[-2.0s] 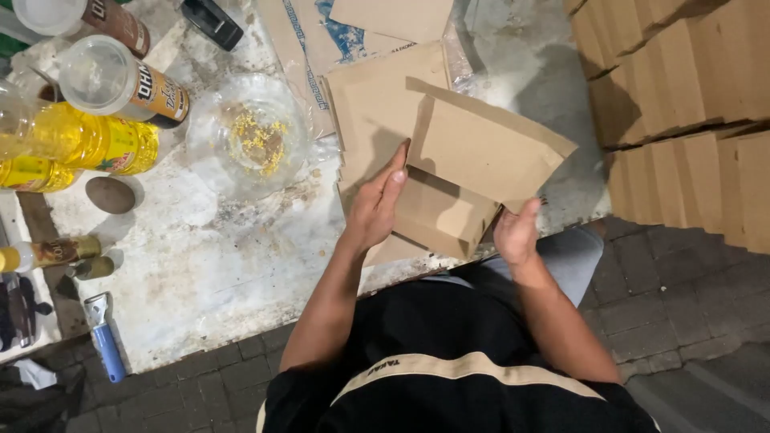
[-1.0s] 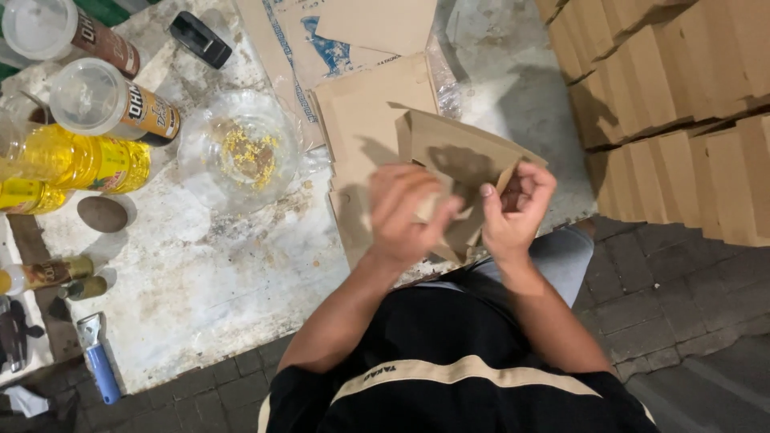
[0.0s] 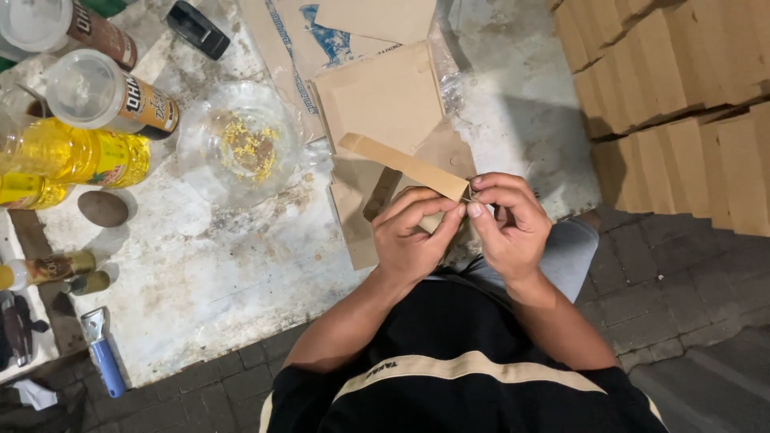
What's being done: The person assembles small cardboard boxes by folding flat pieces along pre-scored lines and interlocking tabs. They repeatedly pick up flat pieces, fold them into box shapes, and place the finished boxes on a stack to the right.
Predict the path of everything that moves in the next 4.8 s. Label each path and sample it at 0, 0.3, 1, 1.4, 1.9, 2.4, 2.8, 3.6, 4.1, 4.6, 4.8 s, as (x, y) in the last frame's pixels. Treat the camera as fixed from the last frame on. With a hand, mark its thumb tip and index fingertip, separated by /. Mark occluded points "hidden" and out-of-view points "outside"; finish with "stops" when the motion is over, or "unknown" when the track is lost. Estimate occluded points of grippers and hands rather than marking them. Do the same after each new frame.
brown cardboard box: (419, 192) (416, 190) (421, 191) (450, 185) (469, 200) (488, 203) (456, 195) (413, 156) (405, 151) stops
left hand: (458, 202)/(455, 206) (454, 200)/(452, 205) (444, 195)/(452, 190) (388, 159)/(378, 151) (449, 209)/(451, 206) (463, 211)/(459, 203) (459, 215)/(472, 206) (382, 195)/(391, 169) (392, 197)/(412, 173) (401, 206)/(418, 184) (403, 203)/(419, 189)
right hand: (469, 202)/(476, 198) (463, 207)/(465, 199) (470, 197)/(480, 187) (533, 166)/(571, 149) (474, 208)/(485, 205) (482, 208)/(484, 202) (477, 205)/(467, 191) (415, 213)/(441, 165) (409, 211)/(436, 166) (412, 205)/(430, 185) (416, 206)/(429, 194)

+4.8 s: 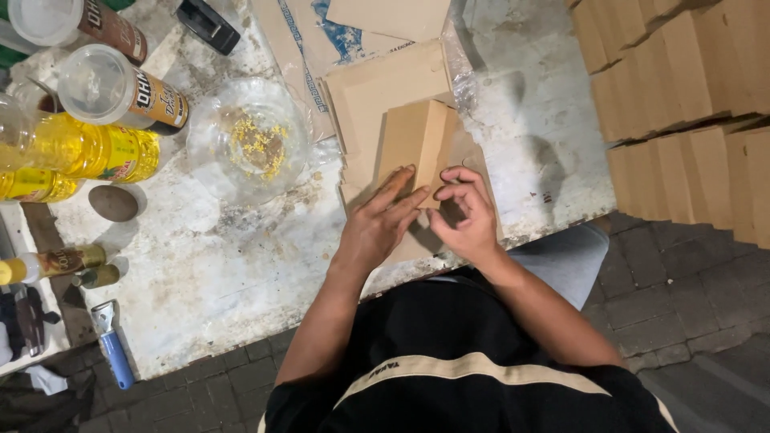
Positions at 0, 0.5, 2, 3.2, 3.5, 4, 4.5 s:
brown cardboard box: (415, 150) (489, 106) outside hidden hidden hidden hidden
brown cardboard box blank with a hole: (367, 123) (367, 123) (367, 123) (396, 159) (402, 171) (409, 182) (390, 225)
loose brown paper pieces: (387, 16) (387, 16) outside (181, 92) stops
left hand: (413, 206)/(430, 192) (433, 140)/(430, 106) outside (465, 250)/(461, 234) (462, 246)/(459, 235) (442, 231)/(441, 242) (442, 288)/(450, 281)
right hand: (426, 208)/(440, 197) (526, 154)/(535, 138) outside (484, 176)/(487, 155) (499, 195)/(498, 173) (513, 210)/(511, 188) (494, 223)/(492, 201)

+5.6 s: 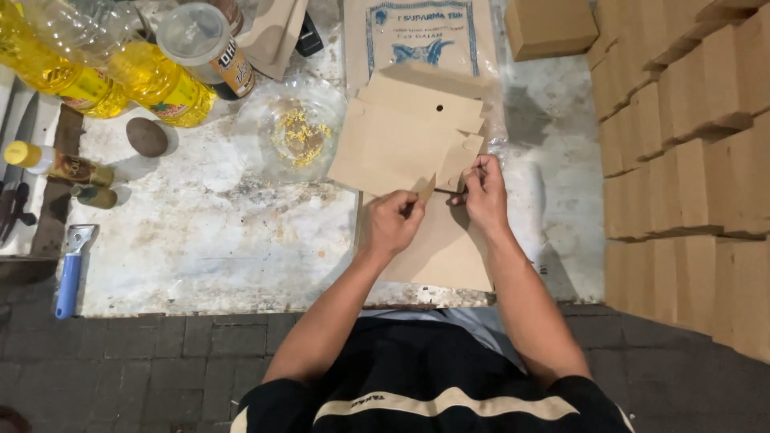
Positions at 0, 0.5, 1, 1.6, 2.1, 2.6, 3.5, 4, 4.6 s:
brown cardboard box blank with a hole: (411, 132) (422, 121) (422, 119) (414, 117) (472, 110) (471, 125) (499, 119) (502, 117) (486, 119)
left hand: (419, 200)/(418, 204) (444, 183)/(442, 181) (438, 181)/(442, 170) (440, 185)/(448, 171) (402, 165)/(381, 147) (416, 169)/(418, 167) (439, 186)/(440, 178) stops
right hand: (470, 171)/(472, 165) (459, 181)/(467, 172) (452, 182)/(461, 183) (447, 191)/(458, 186) (513, 167)/(520, 164) (453, 200)/(448, 196) (447, 194)/(453, 179) (452, 192)/(453, 176) (447, 196)/(450, 180)

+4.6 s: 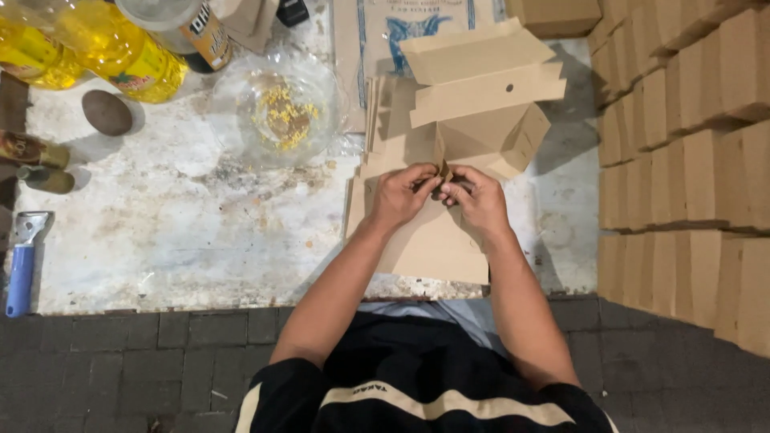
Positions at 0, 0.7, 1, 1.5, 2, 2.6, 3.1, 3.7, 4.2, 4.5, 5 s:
brown cardboard box blank with a hole: (484, 102) (412, 86) (445, 127) (405, 169) (410, 160) (413, 162) (408, 159) (457, 144) (453, 152) (462, 149) (465, 155)
left hand: (440, 177)/(438, 169) (423, 172)/(417, 174) (391, 164)/(388, 171) (468, 166)/(448, 149) (443, 176)/(439, 170) (450, 185)/(454, 185) (442, 178)/(446, 175) (419, 171)/(377, 133) (460, 178)/(457, 159) (457, 197)/(470, 186) (451, 192)/(454, 194)
right hand: (443, 184)/(446, 167) (449, 194)/(448, 158) (493, 163)/(526, 150) (440, 195)/(460, 155) (459, 168)/(460, 177) (454, 176)/(463, 185) (456, 175)/(458, 166) (469, 186)/(462, 184) (469, 192)/(456, 194) (473, 180)/(475, 163) (473, 176)/(486, 167)

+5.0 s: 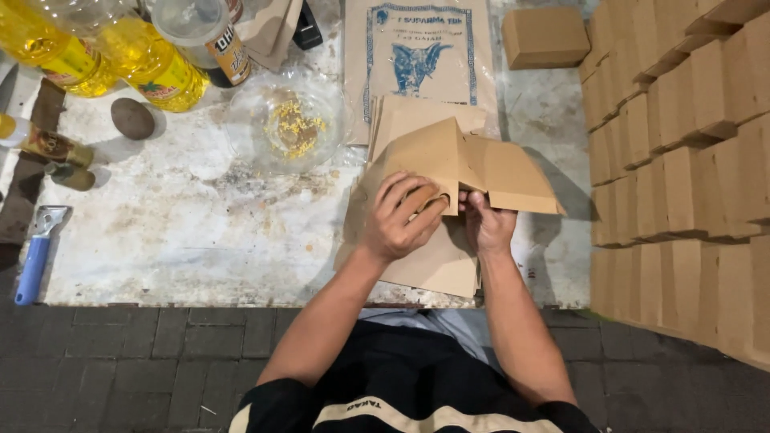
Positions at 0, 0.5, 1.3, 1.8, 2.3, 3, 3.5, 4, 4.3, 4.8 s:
brown cardboard box blank with a hole: (460, 168) (478, 198) (466, 189) (437, 206) (434, 196) (415, 184) (414, 192) stops
left hand: (444, 199)/(447, 202) (453, 205)/(451, 202) (422, 183)/(419, 186) (403, 194)/(385, 148) (405, 169)/(409, 164) (451, 202)/(449, 198) (456, 216)/(454, 215) (457, 223)/(455, 227) (451, 223)/(453, 227) (449, 226)/(464, 223)
right hand: (468, 192)/(481, 183) (475, 197)/(480, 195) (493, 211)/(489, 215) (496, 205)/(483, 161) (465, 195)/(463, 188) (451, 213)/(469, 195) (462, 219)/(471, 217) (462, 228)/(467, 227) (460, 226)/(466, 224) (457, 223)/(466, 209)

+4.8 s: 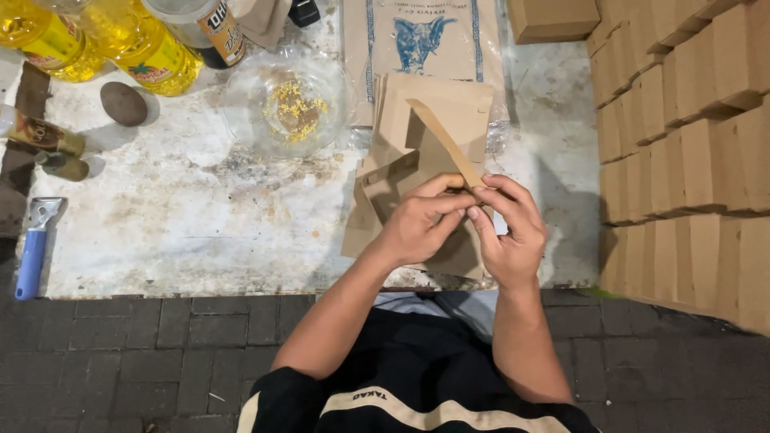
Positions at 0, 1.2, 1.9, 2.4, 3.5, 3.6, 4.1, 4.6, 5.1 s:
brown cardboard box blank with a hole: (427, 178) (459, 212) (459, 214) (431, 204) (429, 181) (428, 179) (528, 78) outside hidden
left hand: (463, 206)/(479, 202) (441, 200)/(439, 200) (461, 214)/(461, 209) (405, 186)/(407, 185) (409, 225)/(418, 202) (424, 232)/(430, 210) (429, 249)/(439, 220) (416, 270)/(421, 243) (433, 276)/(441, 257)
right hand: (471, 203)/(480, 188) (465, 206)/(473, 212) (468, 206)/(470, 206) (454, 224)/(474, 177) (430, 229)/(440, 194) (431, 230)/(438, 192) (530, 119)/(561, 118) (571, 3)/(574, 23) (487, 209)/(494, 202)

